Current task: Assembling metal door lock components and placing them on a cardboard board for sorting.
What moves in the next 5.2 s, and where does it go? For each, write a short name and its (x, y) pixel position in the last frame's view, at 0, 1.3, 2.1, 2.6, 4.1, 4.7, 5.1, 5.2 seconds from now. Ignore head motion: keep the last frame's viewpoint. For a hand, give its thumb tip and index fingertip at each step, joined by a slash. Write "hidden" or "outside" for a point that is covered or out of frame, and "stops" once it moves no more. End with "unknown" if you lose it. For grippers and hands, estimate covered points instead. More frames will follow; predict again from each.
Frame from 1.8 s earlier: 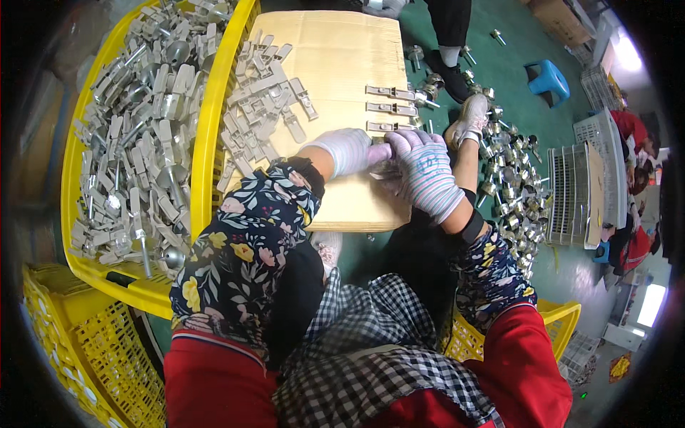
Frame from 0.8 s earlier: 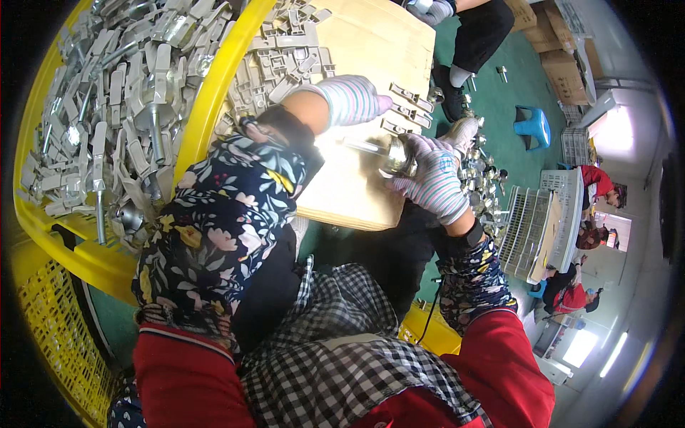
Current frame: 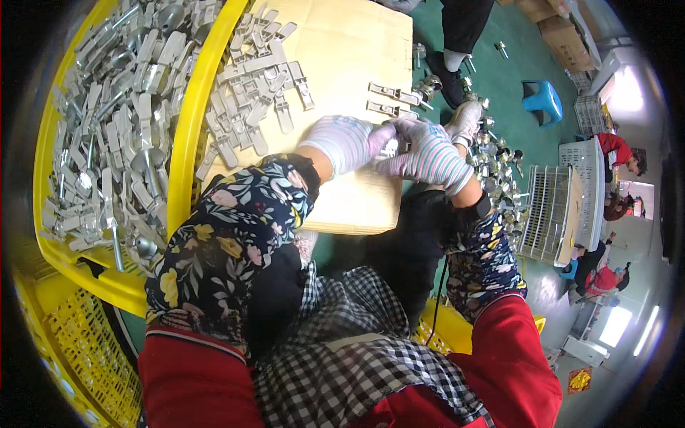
metal hub with shaft (with grey clips wrapped around it): (390, 148) (387, 129) (384, 123) (389, 138) (398, 136) (389, 131) stops
left hand: (391, 138)/(372, 137) (387, 108)/(381, 103) (384, 39)/(366, 72) (396, 110)/(382, 117) (406, 113)/(396, 127) (400, 121)/(380, 126) (451, 143)/(382, 141) (443, 66)/(378, 78)
right hand: (382, 172)/(392, 138) (388, 133)/(404, 87) (393, 143)/(400, 96) (394, 136)/(406, 99) (401, 146)/(404, 91) (400, 144)/(397, 97) (402, 150)/(403, 98) (402, 151)/(402, 99)

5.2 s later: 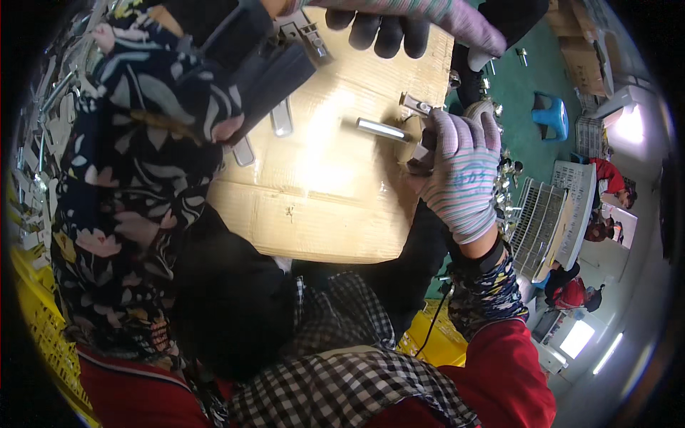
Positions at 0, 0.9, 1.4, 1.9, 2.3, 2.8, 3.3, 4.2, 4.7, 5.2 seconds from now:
metal hub with shaft (with grey clips wrapped around it): (415, 142) (417, 128) (432, 99) (409, 83) (411, 50) hidden hidden hidden (375, 127) (382, 89)
left hand: (546, 121)/(440, 93) (417, 131)/(373, 104) (436, 117)/(419, 102) (419, 48)/(391, 78) (419, 30)/(396, 32) (428, 3)/(401, 9) (395, 40)/(373, 51) (364, 138)/(351, 142) (378, 98)/(362, 111) (392, 56)/(376, 75)
right hand: (417, 167)/(437, 110) (424, 146)/(435, 94) (429, 138)/(427, 97) (419, 103)/(443, 53) (428, 84)/(431, 45) (425, 48)/(437, 11) (405, 91)/(414, 65) (369, 188)/(394, 158) (391, 140)/(419, 105) (401, 111)/(422, 67)

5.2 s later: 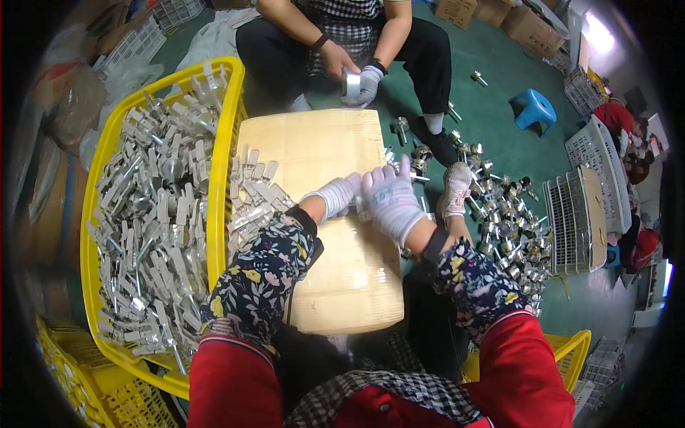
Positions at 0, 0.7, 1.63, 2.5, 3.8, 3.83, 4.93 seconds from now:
metal hub with shaft (with grey clips wrapped around it): (361, 205) (363, 160) (359, 148) (364, 159) (381, 281) (382, 283) (327, 311)
left hand: (358, 179)/(357, 195) (361, 132)/(353, 147) (354, 125)/(354, 139) (356, 148)/(355, 140) (362, 309)/(368, 292) (358, 312)/(367, 300) (349, 335)/(353, 320)
right hand: (376, 216)/(378, 178) (373, 166)/(375, 148) (367, 155)/(369, 126) (379, 164)/(380, 147) (479, 242)/(413, 235) (477, 255)/(408, 251) (420, 320)/(416, 303)

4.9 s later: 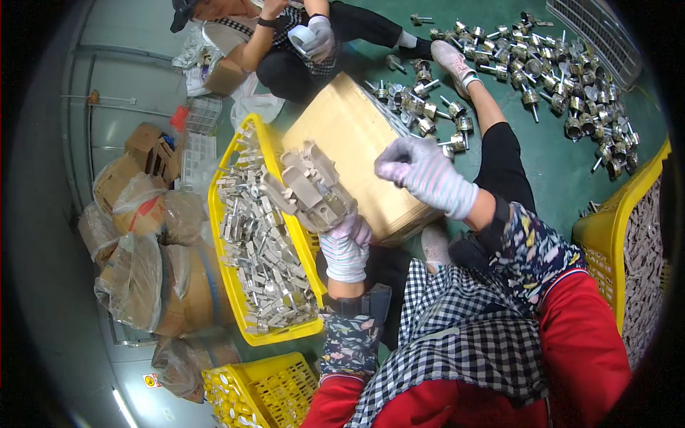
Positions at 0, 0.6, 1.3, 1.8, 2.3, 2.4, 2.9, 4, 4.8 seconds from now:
metal hub with shaft (with grey clips wrapped around it): (318, 197) (323, 222) (357, 193) (362, 192) (354, 184) (361, 173) (358, 172) (371, 173) (335, 181)
left hand: (347, 210)/(353, 201) (358, 244)/(371, 238) (350, 210)/(380, 189) (374, 232)/(363, 201) (405, 213)/(387, 202) (394, 206)/(385, 194) (391, 202)/(384, 178) (416, 206)/(401, 195) (350, 221)/(352, 207)
right hand: (382, 170)/(383, 163) (352, 195)/(348, 181) (348, 239)/(350, 172) (360, 241)/(345, 189) (341, 227)/(345, 162) (346, 208)/(351, 152) (362, 181)/(365, 156) (373, 192)/(377, 153) (421, 181)/(398, 189)

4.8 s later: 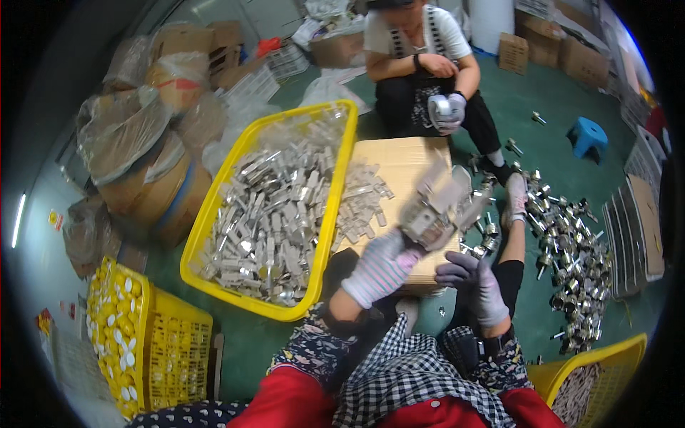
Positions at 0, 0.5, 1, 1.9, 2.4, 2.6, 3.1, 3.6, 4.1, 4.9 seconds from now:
metal hub with shaft (with grey clips wrapped around it): (435, 214) (332, 177) hidden hidden hidden hidden hidden hidden hidden hidden
strip of clear adhesive tape: hidden hidden hidden hidden hidden hidden (436, 133) (435, 202) (438, 195) (445, 216)
flat grey latch clip: hidden hidden hidden hidden hidden hidden hidden hidden (385, 216) (447, 240)
left hand: (423, 251)/(426, 241) (330, 201)/(327, 202) (348, 181)/(344, 186) (419, 140)/(428, 165) (410, 105)/(421, 130) (419, 104)/(428, 130) (442, 138)/(439, 149) (437, 263)/(440, 274) (445, 292)/(448, 288) (447, 279)/(449, 286)
right hand: (487, 260)/(453, 254) (449, 290)/(441, 292) (432, 305)/(430, 306) (502, 311)/(500, 307) (509, 309)/(504, 309) (510, 309)/(505, 310) (509, 302)/(504, 303) (493, 291)/(492, 287) (391, 222)/(401, 220) (460, 241)/(460, 241)

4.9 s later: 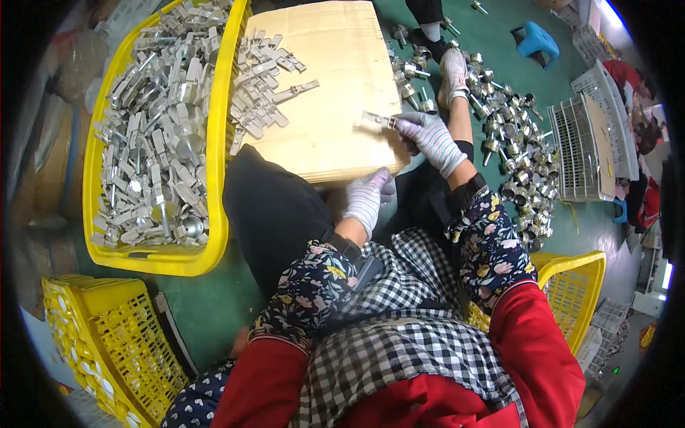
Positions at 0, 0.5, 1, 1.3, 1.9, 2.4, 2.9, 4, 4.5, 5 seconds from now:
strip of clear adhesive tape: (375, 91) (381, 96) (381, 100) (383, 101) (374, 80) (369, 84) (376, 85) (374, 91) (365, 60) (374, 70)
flat grey latch clip: (382, 121) (381, 141) (381, 142) (384, 143) stops
flat grey latch clip: (296, 91) (296, 91) (296, 91) (296, 91) (296, 91) (342, 98) (387, 109) (377, 127) (385, 127) (393, 127)
left hand: (387, 169)/(389, 177) (385, 172)/(387, 178) (387, 174)/(388, 182) (388, 174)/(389, 181) (390, 174)/(393, 180) (394, 193)/(396, 191) (385, 172)/(388, 180) (385, 174)/(388, 181) (391, 177)/(389, 178) (396, 168)/(391, 166)
right hand: (399, 121)/(397, 121) (396, 134)/(395, 137) (396, 137)/(396, 140) (395, 137)/(404, 139) (374, 101)/(383, 89) (290, 105)/(286, 93) (400, 104)/(400, 103) (390, 122)/(398, 121) (310, 110)/(308, 89) (278, 131)/(271, 127)

